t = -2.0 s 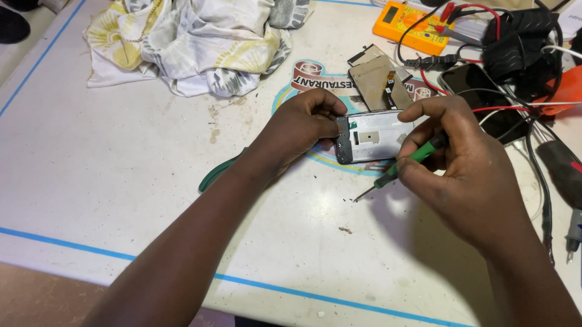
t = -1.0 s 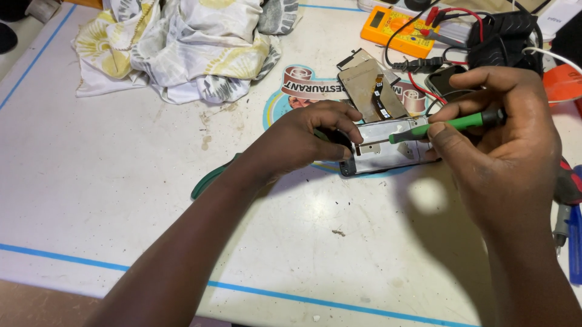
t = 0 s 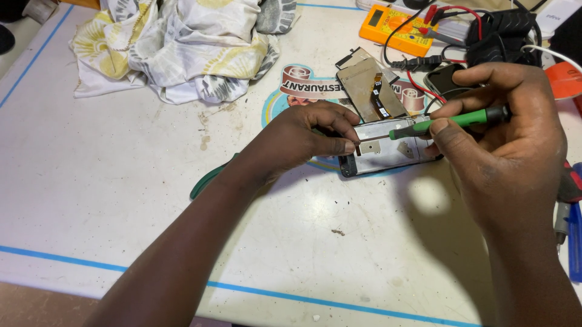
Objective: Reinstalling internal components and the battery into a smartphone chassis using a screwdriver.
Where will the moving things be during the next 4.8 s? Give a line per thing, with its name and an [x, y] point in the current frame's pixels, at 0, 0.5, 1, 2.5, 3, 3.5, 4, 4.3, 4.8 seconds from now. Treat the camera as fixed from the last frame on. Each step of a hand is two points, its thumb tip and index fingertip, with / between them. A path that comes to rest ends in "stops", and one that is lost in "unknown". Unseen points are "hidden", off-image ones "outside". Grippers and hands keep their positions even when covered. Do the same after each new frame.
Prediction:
smartphone chassis: [393, 147] [392, 147] [383, 148] [382, 152] [381, 151] [378, 150] [379, 148] [373, 148] [383, 148]
green precision screwdriver: [435, 126] [429, 119] [405, 137] [379, 154] [381, 151] [378, 151] [379, 154] [375, 158] [378, 154]
left hand: [353, 149]/[357, 142] [353, 151]/[356, 144] [338, 155]/[353, 131] [337, 154]/[353, 134] [341, 152]/[353, 133] [337, 151]/[353, 131] stops
right hand: [439, 115]/[465, 80] [418, 113]/[470, 70] [403, 132]/[422, 91] [368, 169]/[369, 125] [358, 168]/[369, 111] [369, 168]/[368, 109] [368, 171]/[367, 136] [353, 168]/[372, 146] [359, 166]/[375, 140]

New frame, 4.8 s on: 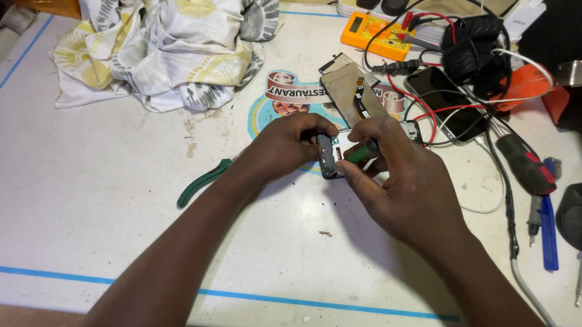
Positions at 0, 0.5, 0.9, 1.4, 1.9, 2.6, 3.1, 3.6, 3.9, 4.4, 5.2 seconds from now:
smartphone chassis: [364, 150] [366, 135] [400, 113] [360, 128] [360, 122] [365, 130] [358, 137] [372, 144] [373, 146] [367, 147] [364, 160]
green precision screwdriver: [358, 155] [459, 116] [465, 146] [439, 161] [431, 160] [426, 154] [425, 154] [436, 154] [440, 150] [450, 149] [432, 142]
left hand: [319, 154]/[337, 135] [309, 142]/[314, 119] [310, 120]/[332, 99] [344, 145]/[344, 121] [343, 143]/[340, 124] [348, 138]/[345, 134] [373, 166]/[372, 100] [365, 167]/[376, 133] [365, 166]/[380, 135] [356, 146]/[386, 131] [346, 129]/[381, 140]
right hand: [341, 167]/[355, 142] [442, 108]/[433, 100] [445, 107]/[448, 89] [421, 111]/[416, 96] [400, 116]/[392, 106] [387, 131]/[393, 119] [379, 133]/[377, 119] [387, 128]/[396, 120] [390, 129]/[402, 121] [402, 121]/[400, 112] [383, 128]/[388, 127]

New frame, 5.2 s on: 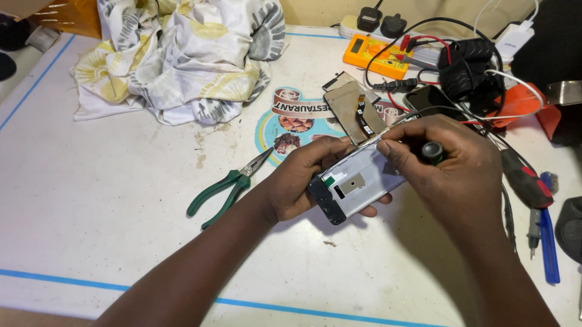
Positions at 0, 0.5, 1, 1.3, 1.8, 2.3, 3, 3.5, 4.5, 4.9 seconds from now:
smartphone chassis: [366, 173] [363, 178] [351, 137] [294, 100] [303, 119] [298, 108] [281, 104] [281, 105] [297, 112] [311, 115]
green precision screwdriver: [431, 155] [426, 156] [457, 141] [397, 169] [381, 169] [405, 155] [415, 146] [483, 157] [451, 142] [438, 136]
phone display panel with flex cable: [356, 114] [356, 114] [356, 114] [356, 114] [356, 114] [362, 129] [358, 132] [420, 122] [447, 148] [447, 148]
phone battery: [338, 83] [338, 83] [338, 83] [338, 83] [338, 83] [338, 83] [338, 83] [338, 83] [347, 127] [391, 120]
left hand: [350, 143]/[382, 153] [356, 161]/[387, 154] [326, 135]/[361, 120] [276, 90]/[307, 86] [294, 125]/[279, 126] [292, 106]/[285, 102] [277, 103]/[274, 105] [274, 107]/[263, 111] [290, 120]/[294, 105] [301, 127]/[304, 114]
right hand: [385, 143]/[389, 141] [382, 146]/[381, 130] [417, 126]/[412, 117] [366, 167]/[360, 163] [369, 177]/[359, 171] [374, 161]/[394, 139] [381, 157]/[388, 131] [442, 137]/[458, 117] [338, 139]/[359, 121] [392, 123]/[399, 123]

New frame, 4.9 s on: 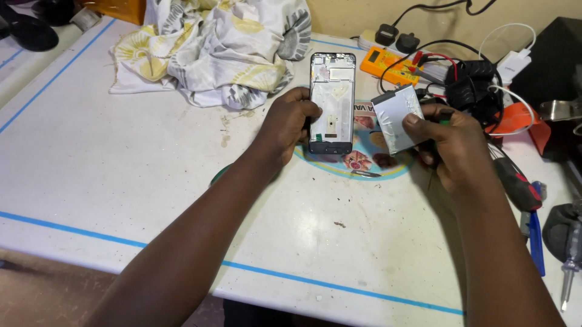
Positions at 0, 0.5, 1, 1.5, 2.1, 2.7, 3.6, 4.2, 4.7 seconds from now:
smartphone chassis: [332, 104] [339, 108] [339, 108] [339, 107] [330, 105] [337, 107] [357, 116] [350, 112] [355, 110]
green precision screwdriver: [442, 132] [429, 143] [427, 141] [424, 139] [425, 139] [415, 147] [423, 124] [396, 139] [395, 139]
phone battery: [400, 119] [387, 119] [384, 117] [382, 114] [383, 111] [377, 115] [389, 102] [363, 121] [360, 117]
left hand: [323, 113]/[326, 103] [332, 115]/[334, 106] [330, 114]/[332, 104] [330, 114]/[333, 103] [326, 108]/[330, 96] [326, 117]/[334, 93] [352, 130]/[345, 108] [354, 128]/[343, 105] [352, 131]/[350, 101]
right hand: [403, 117]/[408, 119] [397, 120]/[398, 115] [395, 121]/[394, 115] [397, 127]/[392, 113] [400, 129]/[394, 107] [391, 127]/[385, 110] [405, 108]/[403, 100] [366, 142]/[368, 110] [359, 145]/[374, 106]

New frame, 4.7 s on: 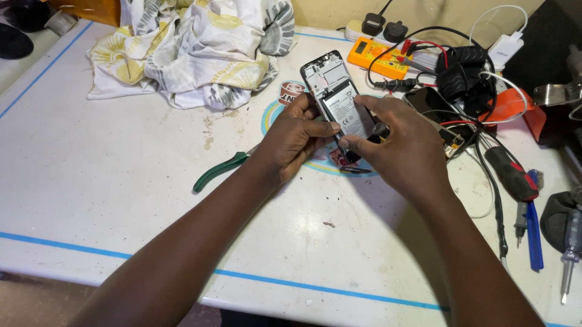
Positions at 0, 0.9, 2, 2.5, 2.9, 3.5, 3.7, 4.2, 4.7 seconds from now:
smartphone chassis: [340, 105] [335, 105] [341, 101] [349, 112] [341, 115] [349, 119] [349, 120] [346, 119] [352, 119]
green precision screwdriver: [382, 134] [389, 126] [385, 125] [377, 132] [420, 132] [407, 139] [404, 133] [393, 123] [402, 138]
phone battery: [346, 113] [335, 111] [343, 111] [349, 122] [363, 113] [351, 128] [349, 128] [345, 128] [347, 132]
left hand: [338, 128]/[334, 96] [326, 124]/[323, 96] [331, 127]/[338, 87] [330, 132]/[346, 97] [323, 128]/[340, 99] [330, 123]/[350, 100] [333, 127]/[350, 101] [336, 137]/[347, 106] [340, 124]/[346, 109]
right hand: [345, 141]/[358, 100] [349, 144]/[359, 108] [353, 143]/[363, 105] [349, 161]/[372, 95] [381, 113]/[395, 97] [367, 123]/[373, 100] [366, 121]/[372, 99] [357, 130]/[369, 95] [358, 119]/[362, 118]

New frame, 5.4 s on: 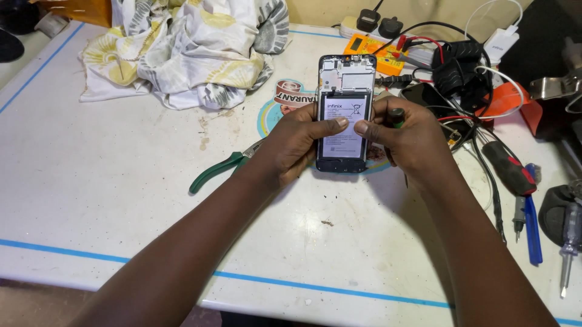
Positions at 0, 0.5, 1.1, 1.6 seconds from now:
smartphone chassis: [345, 114] [349, 110] [354, 105] [320, 103]
green precision screwdriver: [399, 134] [400, 136] [400, 138] [394, 123]
phone battery: [344, 126] [346, 123] [350, 118] [316, 110]
left hand: [351, 120]/[351, 110] [349, 115]/[348, 111] [349, 122]/[349, 114] [310, 115]/[295, 110]
right hand: [349, 124]/[358, 121] [356, 123]/[359, 121] [363, 115]/[360, 120] [366, 121]/[361, 118]

